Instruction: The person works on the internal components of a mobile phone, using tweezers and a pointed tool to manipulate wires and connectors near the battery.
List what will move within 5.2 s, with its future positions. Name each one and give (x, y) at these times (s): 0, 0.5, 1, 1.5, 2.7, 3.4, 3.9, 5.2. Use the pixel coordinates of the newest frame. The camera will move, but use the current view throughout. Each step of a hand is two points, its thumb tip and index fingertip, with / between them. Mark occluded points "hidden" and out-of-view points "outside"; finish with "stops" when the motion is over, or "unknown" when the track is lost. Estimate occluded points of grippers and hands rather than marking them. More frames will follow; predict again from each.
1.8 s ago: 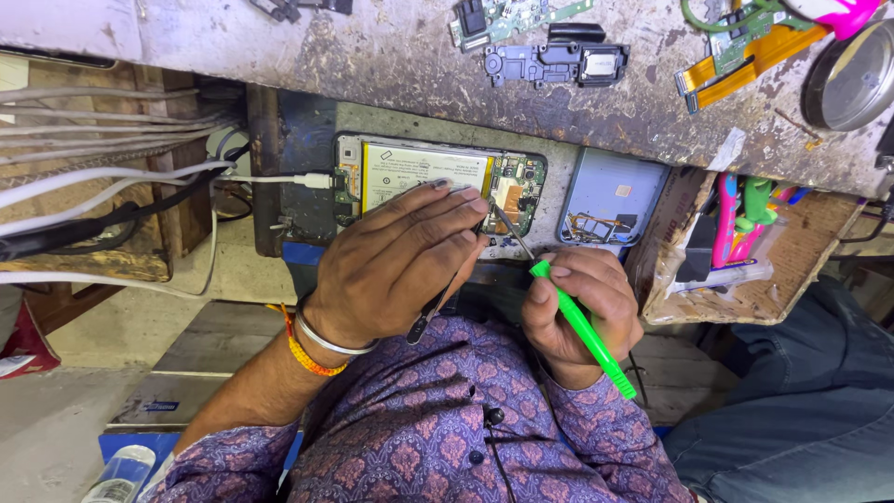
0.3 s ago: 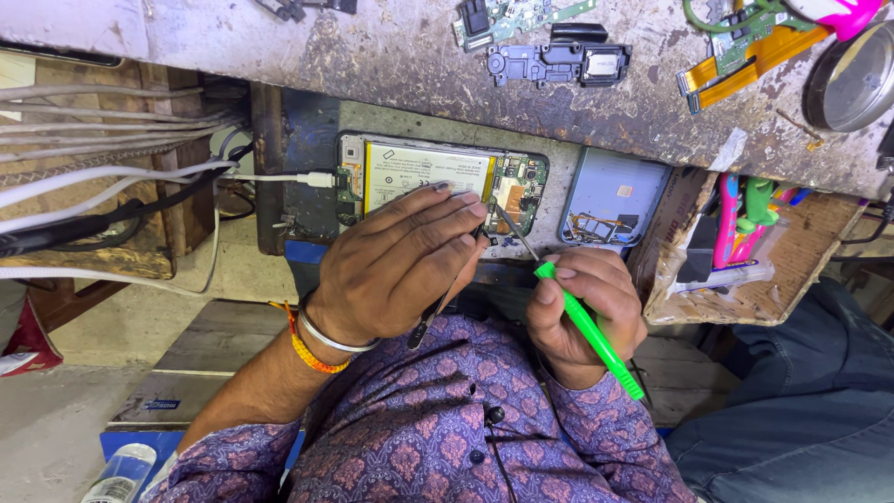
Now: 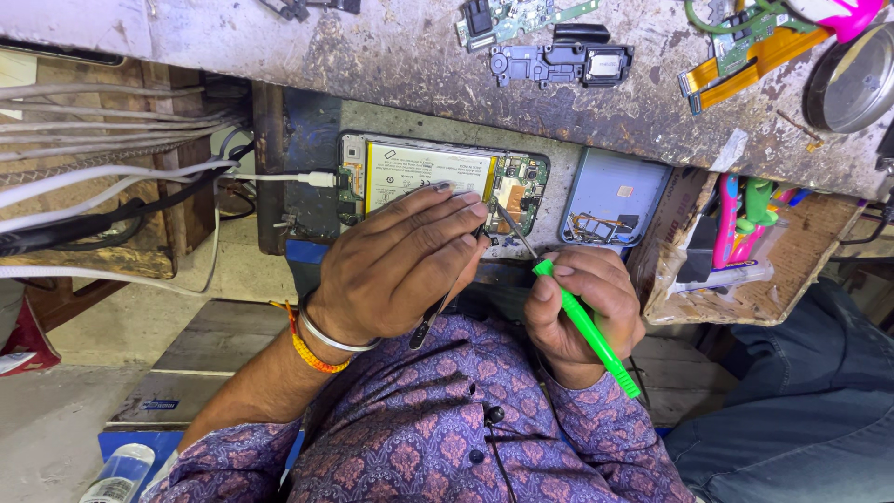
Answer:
green-handled pointed tool: (573, 307) (570, 307) (574, 308) (580, 291) (591, 290) (631, 284) (628, 277) (624, 283)
black tweezers: (446, 299) (444, 300) (444, 299) (441, 299) (436, 304) (436, 287) (471, 225) (423, 260)
left hand: (483, 245)/(469, 236) (483, 245)/(469, 235) (483, 243)/(467, 234) (482, 243)/(466, 233) (471, 248)/(471, 223) (471, 251)/(446, 235) (428, 240)/(447, 188) (473, 249)/(460, 218)
right hand: (542, 274)/(574, 271) (539, 273)/(571, 271) (545, 280)/(577, 273) (548, 270)/(586, 256) (566, 266)/(592, 246) (602, 261)/(628, 238) (603, 257)/(622, 235) (590, 255)/(602, 238)

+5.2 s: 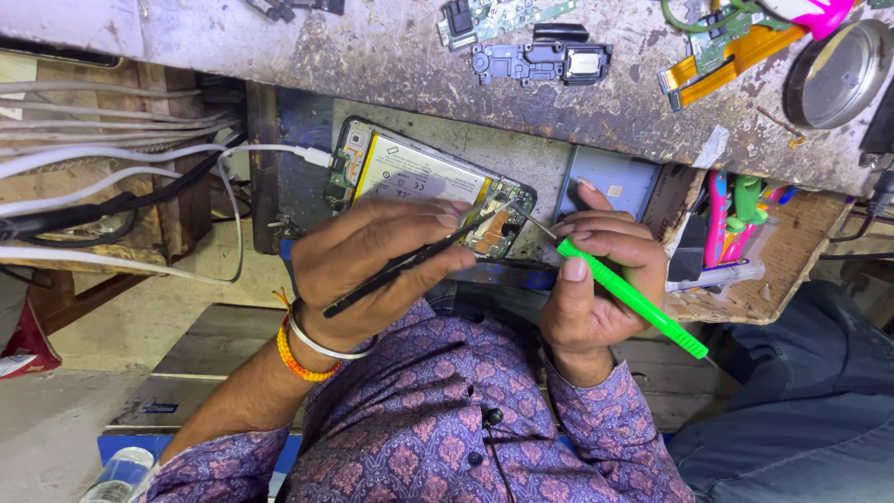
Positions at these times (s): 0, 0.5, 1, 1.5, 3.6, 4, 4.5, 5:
green-handled pointed tool: (612, 282) (604, 275) (602, 274) hidden (602, 273) (609, 277) (622, 297) (626, 334)
black tweezers: (411, 260) (417, 238) (414, 244) (414, 246) hidden (418, 253) (417, 256) (413, 275)
left hand: (461, 249)/(446, 217) (452, 219)/(440, 192) (455, 222)/(442, 202) (459, 224)/(438, 210) unknown

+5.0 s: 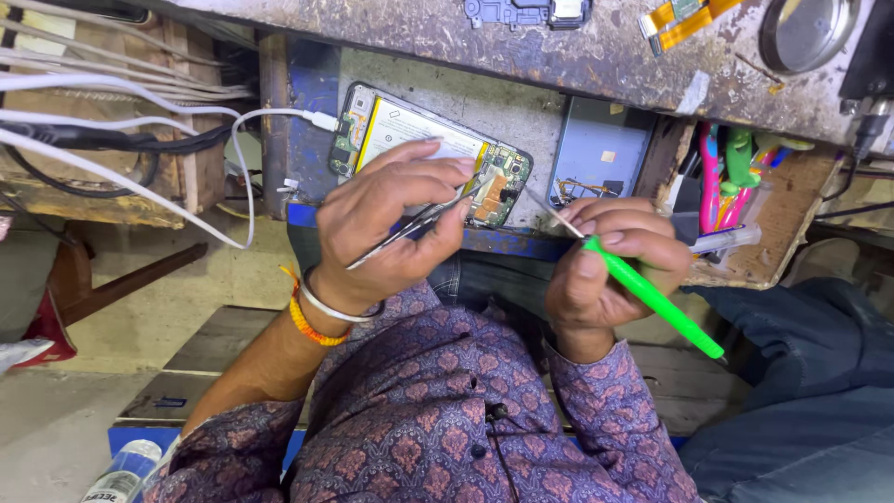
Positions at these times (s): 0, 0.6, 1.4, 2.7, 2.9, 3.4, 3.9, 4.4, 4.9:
green-handled pointed tool: (629, 279) (569, 276) (561, 270) (563, 268) (564, 270) (561, 268) (559, 268) (577, 271) (604, 299)
black tweezers: (416, 224) (410, 245) (407, 253) (407, 254) (408, 253) (407, 254) (407, 255) (406, 254) (414, 247)
right hand: (587, 258)/(617, 237) (524, 236)/(549, 233) (517, 230)/(545, 226) (516, 227)/(544, 226) (518, 231)/(545, 227) (515, 229)/(542, 225) (516, 227)/(543, 224) (526, 238)/(559, 232) (560, 269)/(576, 262)

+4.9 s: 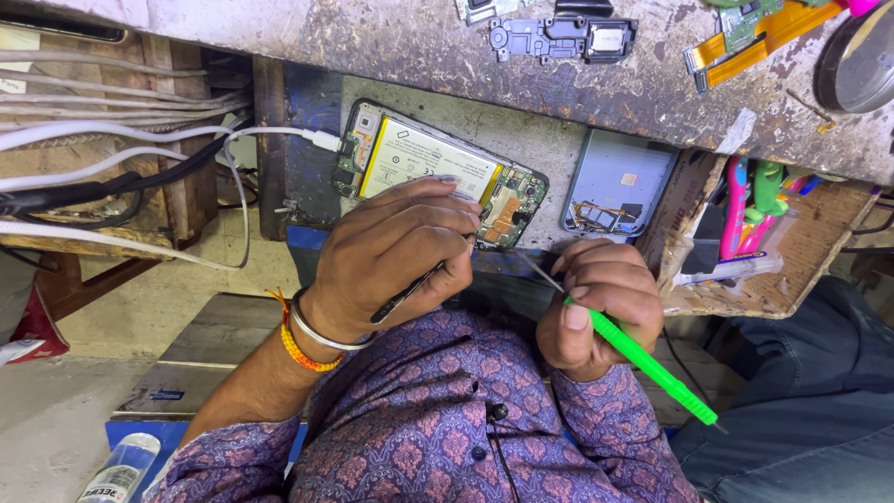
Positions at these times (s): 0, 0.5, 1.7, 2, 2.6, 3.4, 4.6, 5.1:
green-handled pointed tool: (619, 340) (619, 341) (595, 340) (595, 339) (596, 339) (595, 335) (616, 335) (623, 335)
black tweezers: (422, 281) (435, 300) (436, 301) (435, 301) (435, 300) (436, 299) (440, 293) (437, 276)
left hand: (469, 241)/(457, 243) (487, 263)/(476, 259) (489, 264)/(474, 266) (488, 263)/(472, 266) unknown
right hand: (574, 306)/(590, 296) (577, 307)/(585, 296) (554, 291)/(565, 286) (555, 291)/(566, 287) (555, 291)/(565, 286) (555, 287)/(567, 284) (578, 295)/(593, 285) (583, 314)/(603, 283)

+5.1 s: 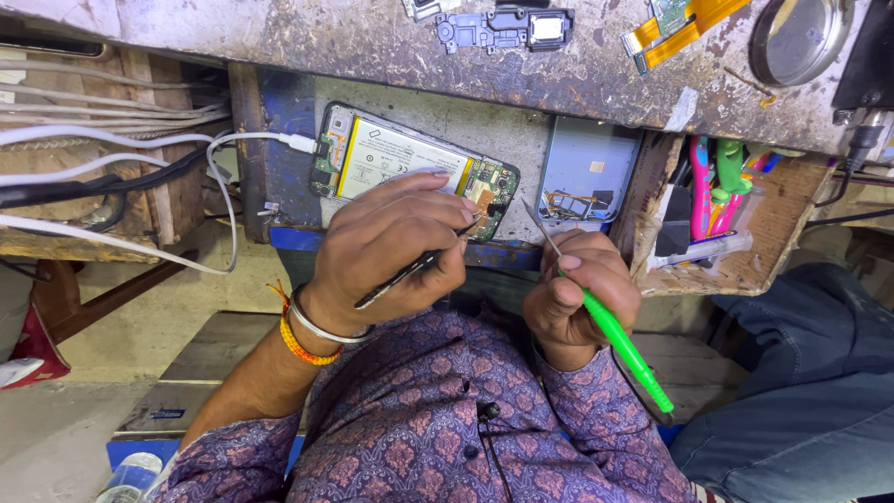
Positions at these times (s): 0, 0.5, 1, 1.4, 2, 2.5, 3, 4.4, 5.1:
green-handled pointed tool: (601, 314) (567, 317) (588, 295) (561, 293) (557, 290) stops
black tweezers: (416, 265) (393, 254) (391, 263) (399, 271) (397, 283) stops
left hand: (462, 234)/(448, 237) (451, 220)/(429, 219) (441, 227)/(431, 233) (445, 227)/(433, 229) (447, 230)/(438, 228) stops
right hand: (560, 296)/(580, 266) (532, 281)/(557, 270) (542, 273)/(574, 252) (522, 260)/(541, 248) (518, 254)/(537, 242) stops

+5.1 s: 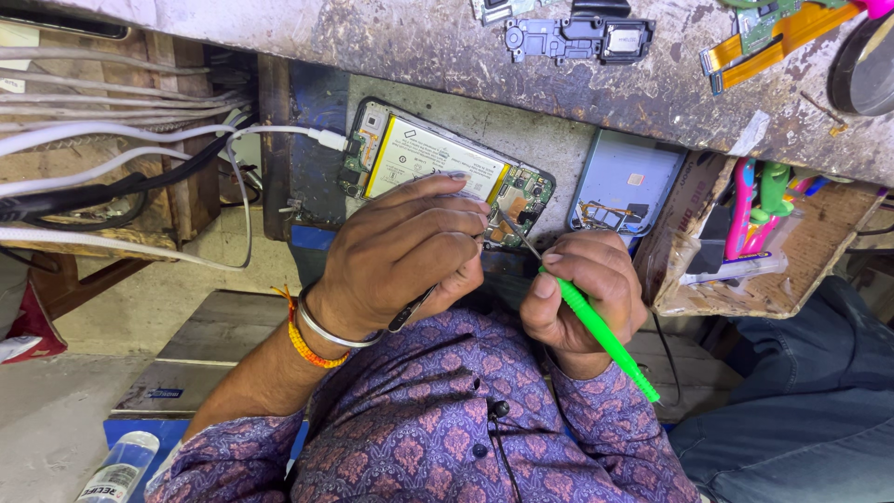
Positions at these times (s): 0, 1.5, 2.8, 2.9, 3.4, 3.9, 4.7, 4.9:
green-handled pointed tool: (581, 307) (612, 315) (570, 309) (570, 308) (569, 308) (568, 308) (586, 310) (588, 307)
black tweezers: (425, 296) (439, 247) (424, 273) (423, 273) (424, 274) (423, 274) (424, 273) (426, 258)
left hand: (478, 245)/(469, 247) (476, 228)/(469, 218) (480, 231)/(474, 221) (481, 233)/(473, 223) (483, 235)/(474, 224) (482, 233)/(474, 222) (481, 231)/(474, 219) (477, 224)/(473, 212)
right hand: (543, 268)/(565, 258) (579, 276)/(612, 268) (526, 260)/(553, 259) (526, 259)/(554, 258) (525, 257)/(552, 259) (524, 257)/(551, 258) (541, 262)/(571, 258) (552, 260)/(580, 256)

